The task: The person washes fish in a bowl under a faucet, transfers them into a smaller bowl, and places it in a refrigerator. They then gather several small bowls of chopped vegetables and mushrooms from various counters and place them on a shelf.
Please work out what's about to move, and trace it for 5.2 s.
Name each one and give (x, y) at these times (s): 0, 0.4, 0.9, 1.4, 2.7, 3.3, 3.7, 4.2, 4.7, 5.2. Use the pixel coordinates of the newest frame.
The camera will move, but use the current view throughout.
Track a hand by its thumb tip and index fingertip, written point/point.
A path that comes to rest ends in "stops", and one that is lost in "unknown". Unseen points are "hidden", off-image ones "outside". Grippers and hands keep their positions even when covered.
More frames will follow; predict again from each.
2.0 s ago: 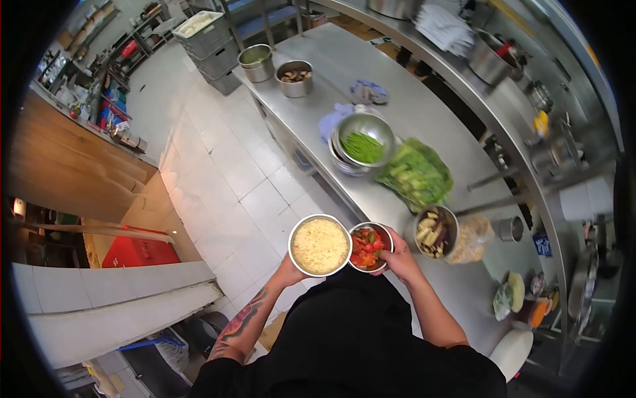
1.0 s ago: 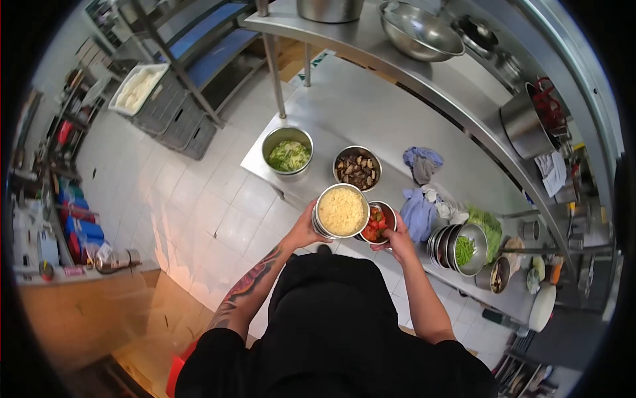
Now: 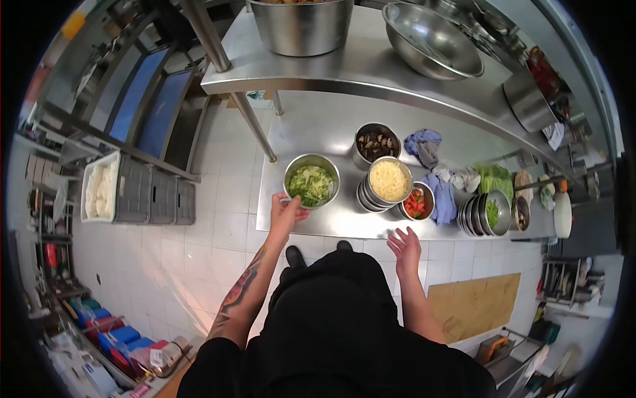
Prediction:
steel pot of chopped greens: (311, 182) (330, 121) (330, 121) (330, 121) (330, 121) (330, 121) (330, 121) (330, 121) (330, 121) hidden
steel pot of mushrooms: (377, 144) (377, 144) (375, 145) (334, 173) (173, 132) (88, 86) (94, 80) stops
steel pot of white powder: hidden hidden hidden hidden (83, 90) (60, 157) (81, 159) (100, 138) (120, 119) (120, 119)
left hand: (298, 194)/(289, 193) (340, 169)/(335, 164) (358, 145)/(353, 148) (319, 176)/(316, 180) (68, 104)/(70, 102) (57, 179)/(57, 178) (80, 178)/(79, 179) (95, 146)/(92, 149) (105, 151)/(108, 153) (92, 77)/(76, 82)
right hand: (411, 229)/(406, 225) (364, 238)/(360, 233) (345, 240)/(345, 234) (300, 226)/(306, 220) (168, 143)/(178, 133) (91, 75)/(93, 76) (97, 72)/(102, 66) (177, 124)/(180, 125) (115, 89)/(117, 84) (126, 22)/(127, 19)

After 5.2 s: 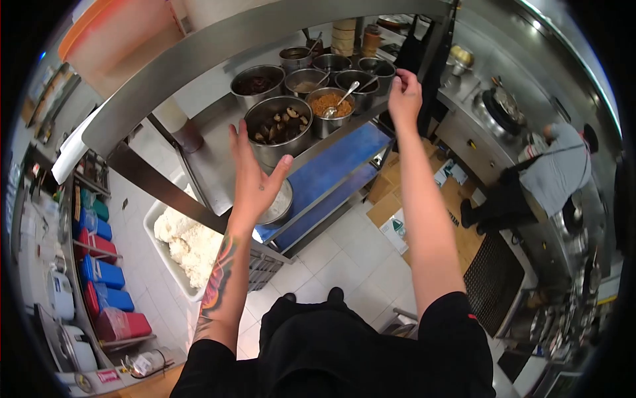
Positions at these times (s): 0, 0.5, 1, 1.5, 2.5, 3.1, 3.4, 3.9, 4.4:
steel pot of mushrooms: (278, 126) (278, 126) (278, 126) (278, 126) (278, 126) (286, 120) (306, 112) stops
small steel seasoning cup with spoon: (377, 72) (392, 76) (401, 72) stops
steel cup of dark seasoning with spoon: (356, 86) (356, 86) (365, 85) (381, 77) stops
steel seasoning cup with dark interior: (332, 66) (332, 66) (332, 66) (329, 65) (355, 56) stops
steel cup of light brown seasoning: (306, 83) (306, 83) (306, 83) (306, 83) (305, 83) (333, 71) stops
steel cup of orange bits with spoon: (331, 107) (331, 107) (331, 107) (331, 107) (331, 107) (333, 103) (350, 94) stops
steel pot of dried red chilies: (257, 85) (257, 85) (257, 85) (257, 85) (257, 85) (257, 85) (257, 85) (269, 75) (285, 68)
right hand: (396, 76)/(399, 70) (410, 80)/(409, 73) (380, 93)/(383, 88) (336, 72)/(341, 66) (324, 67)/(324, 63) (344, 110)/(355, 107) (365, 98)/(373, 97) (390, 177)/(389, 177) (403, 252)/(404, 250)

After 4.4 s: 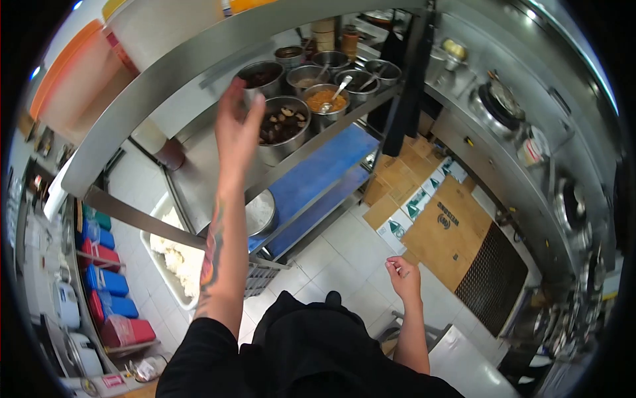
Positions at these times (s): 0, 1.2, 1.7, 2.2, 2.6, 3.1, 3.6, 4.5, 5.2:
steel bowl of minced garlic: hidden outside outside outside outside (331, 391) (310, 161) (312, 177) (312, 177)
left hand: (262, 94)/(239, 78) outside outside outside outside (324, 372)/(320, 371) (310, 164)/(306, 162) (268, 214)/(268, 212) (330, 373)/(339, 364)
right hand: (389, 261)/(391, 258) outside outside outside outside outside (337, 392)/(342, 390) (342, 394)/(349, 391) outside

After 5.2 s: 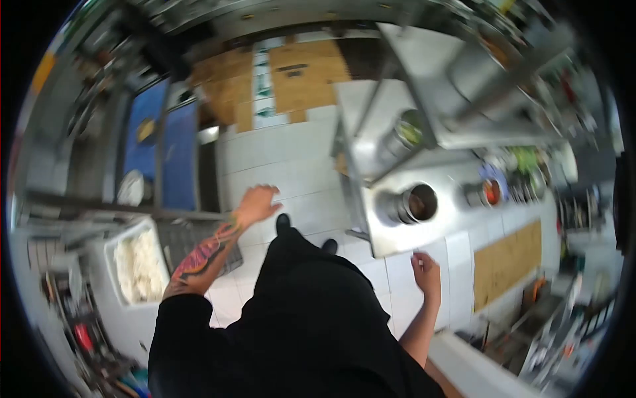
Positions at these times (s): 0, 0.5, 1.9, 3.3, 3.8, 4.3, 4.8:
steel bowl of dark brown pieces: (420, 203) (420, 202) (110, 229) (116, 179) stops
steel bowl of tan slices: (403, 206) (406, 217) (414, 203) (414, 203) (407, 216) (337, 216) (121, 244)
left hand: (280, 204)/(277, 190) (405, 210)/(410, 185) (113, 238)/(113, 243) (339, 225)/(345, 215) (391, 223)/(401, 191) (317, 217)/(307, 216) (124, 254)/(123, 258)
right hand: (414, 255)/(416, 252) (429, 214)/(434, 207) (277, 224)/(276, 214) (431, 212)/(435, 207) (415, 231)/(424, 223) (354, 227)/(361, 216) (270, 222)/(270, 220)

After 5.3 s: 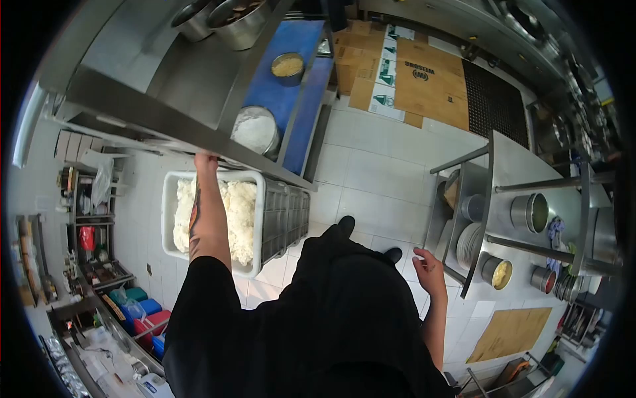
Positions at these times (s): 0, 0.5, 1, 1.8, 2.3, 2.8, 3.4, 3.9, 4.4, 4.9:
steel bowl of pale yellow slices: (499, 273) (499, 273) (488, 275) (247, 68) (235, 79) stops
steel bowl of chopped red peppers: (547, 281) (547, 281) (547, 281) (547, 281) (547, 281) (547, 281) (547, 281) (550, 268) (521, 271) (469, 267)
steel bowl of green vegetable strips: (536, 277) (536, 277) (536, 277) (536, 277) (536, 277) (536, 277) (536, 277) (536, 277) (525, 276) (494, 278)
left hand: (204, 138)/(206, 138) (312, 201)/(311, 196) (481, 267)/(476, 264) (247, 70)/(246, 72) (241, 78)/(241, 79) (470, 274)/(474, 274) (549, 276)/(546, 270) (549, 261)/(547, 262) (514, 270)/(513, 269) (460, 264)/(458, 269)
right hand: (415, 256)/(416, 248) (489, 316)/(488, 314) (489, 284)/(492, 285) (456, 253)/(454, 253) (445, 277)/(443, 276) (431, 342)/(437, 338) (489, 330)/(492, 324) (535, 309)/(534, 306) (527, 285)/(529, 288) (500, 285)/(503, 287)

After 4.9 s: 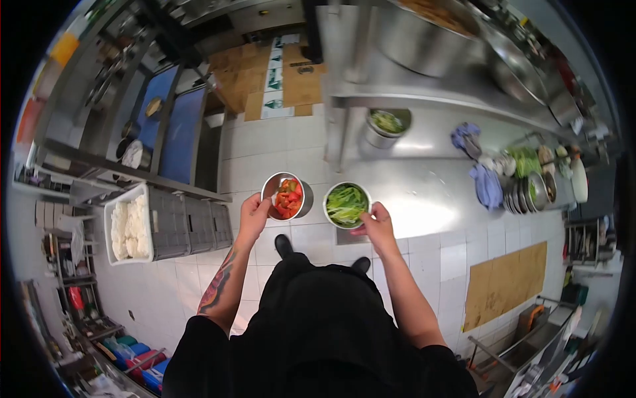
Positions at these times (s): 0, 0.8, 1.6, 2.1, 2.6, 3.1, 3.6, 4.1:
steel bowl of chopped red peppers: (285, 196) (149, 126) (141, 124) (141, 118) (141, 118) (140, 118) (135, 112) (136, 111)
steel bowl of green vegetable strips: (347, 205) (223, 108) (184, 80) (148, 89) (146, 95) stops
left hand: (271, 196)/(274, 203) (150, 136)/(150, 139) (142, 132)/(144, 135) (149, 117)/(151, 123) (159, 131)/(159, 133) (139, 121)/(141, 127) (131, 116)/(131, 118) (138, 108)/(139, 112)
right hand: (363, 210)/(368, 212) (235, 105)/(238, 106) (194, 76)/(196, 75) (153, 88)/(156, 86) (178, 79)/(178, 83) (299, 118)/(300, 120) (299, 195)/(301, 198) (311, 173)/(314, 178)

